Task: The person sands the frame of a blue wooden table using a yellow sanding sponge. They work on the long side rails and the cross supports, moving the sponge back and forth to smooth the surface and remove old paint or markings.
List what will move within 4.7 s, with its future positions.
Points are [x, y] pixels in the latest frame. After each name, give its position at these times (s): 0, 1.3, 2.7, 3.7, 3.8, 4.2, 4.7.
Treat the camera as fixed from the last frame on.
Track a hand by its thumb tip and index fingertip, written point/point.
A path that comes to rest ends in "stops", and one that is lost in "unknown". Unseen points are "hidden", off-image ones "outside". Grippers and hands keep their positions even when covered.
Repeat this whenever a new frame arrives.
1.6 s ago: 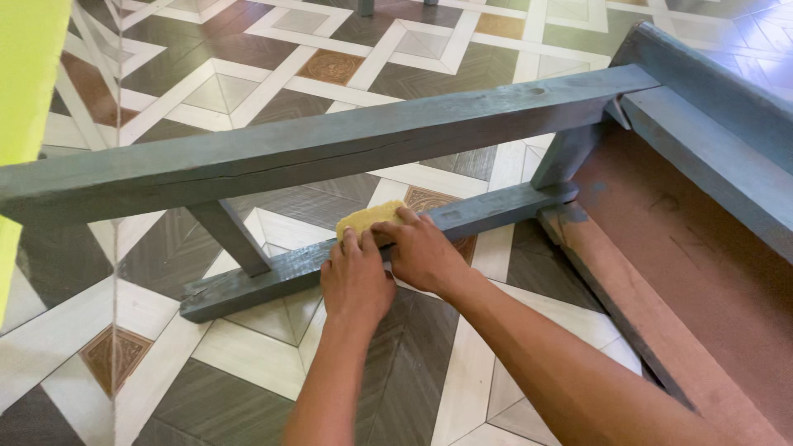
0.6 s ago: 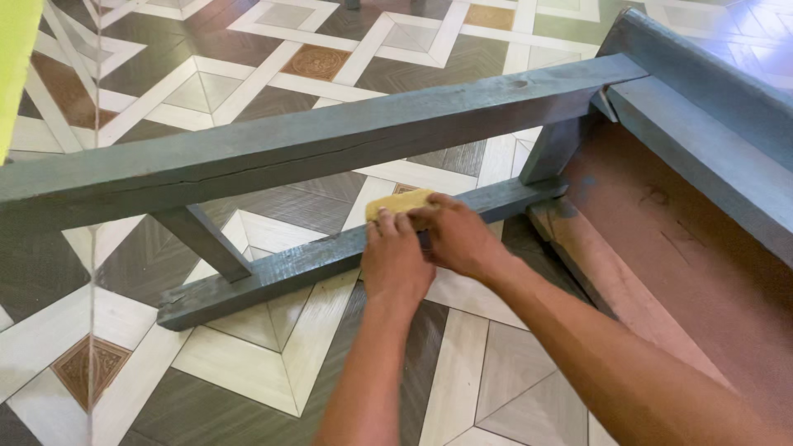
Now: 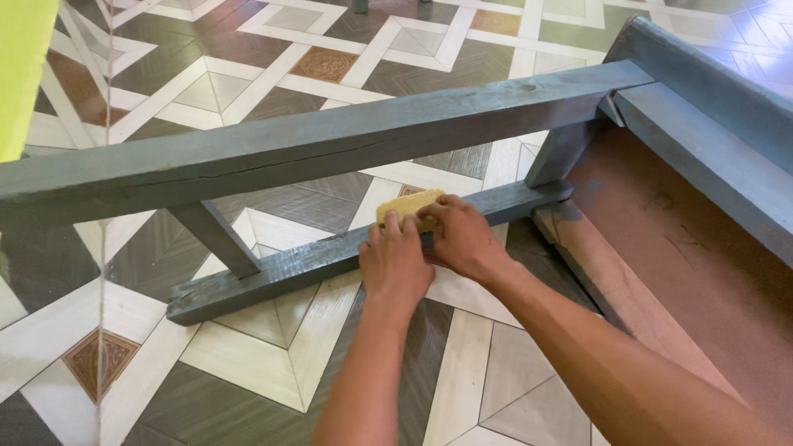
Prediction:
yellow sanding sponge: [410, 207] [468, 204] [412, 226] [335, 251] [323, 258] [343, 250] [439, 220]
left hand: [422, 265]/[408, 224] [470, 252]/[465, 215] [399, 256]/[396, 224] [329, 282]/[322, 253] [318, 288]/[308, 260] [338, 281]/[330, 249] [426, 252]/[430, 221]
right hand: [435, 236]/[423, 214] [505, 217]/[487, 206] [434, 235]/[422, 212] [362, 272]/[352, 243] [351, 280]/[339, 252] [372, 256]/[359, 239] [465, 221]/[452, 209]

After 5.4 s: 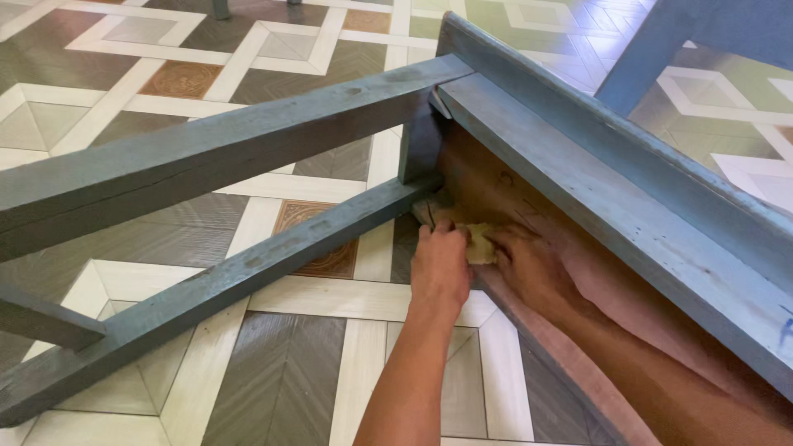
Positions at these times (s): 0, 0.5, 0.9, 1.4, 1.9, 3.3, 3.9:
yellow sanding sponge: [478, 243] [490, 257] [466, 236] [488, 269] [479, 243] [481, 247] [515, 271]
left hand: [454, 262]/[464, 239] [464, 286]/[478, 261] [439, 248]/[451, 235] [464, 297]/[474, 279] [454, 256]/[461, 239] [460, 275]/[470, 236] [492, 298]/[502, 262]
right hand: [497, 250]/[487, 235] [511, 274]/[504, 256] [480, 256]/[477, 237] [509, 287]/[501, 270] [496, 252]/[487, 239] [497, 274]/[491, 251] [536, 298]/[530, 274]

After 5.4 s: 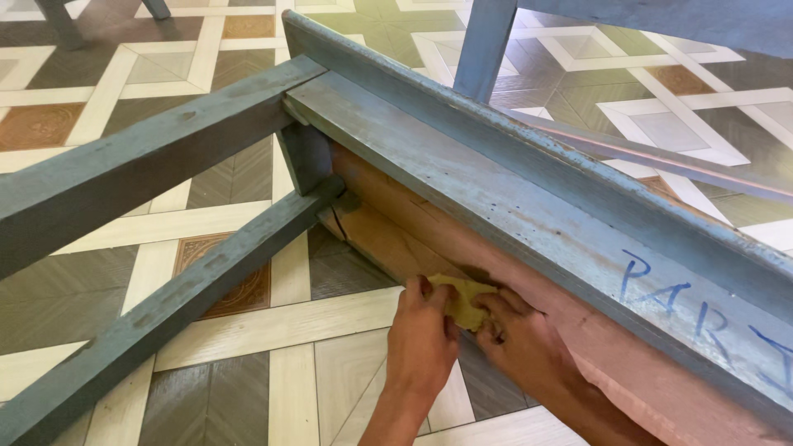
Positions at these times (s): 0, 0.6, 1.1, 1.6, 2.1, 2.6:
yellow sanding sponge: [462, 301] [406, 261] [400, 283] [271, 240] [125, 280] [90, 326]
left hand: [441, 322]/[447, 293] [385, 284]/[391, 256] [381, 311]/[385, 288] [254, 263]/[254, 247] [118, 310]/[105, 289] [97, 353]/[76, 333]
right hand: [483, 325]/[482, 298] [425, 284]/[423, 267] [424, 299]/[420, 283] [302, 247]/[291, 234] [159, 288]/[144, 268] [127, 330]/[116, 309]

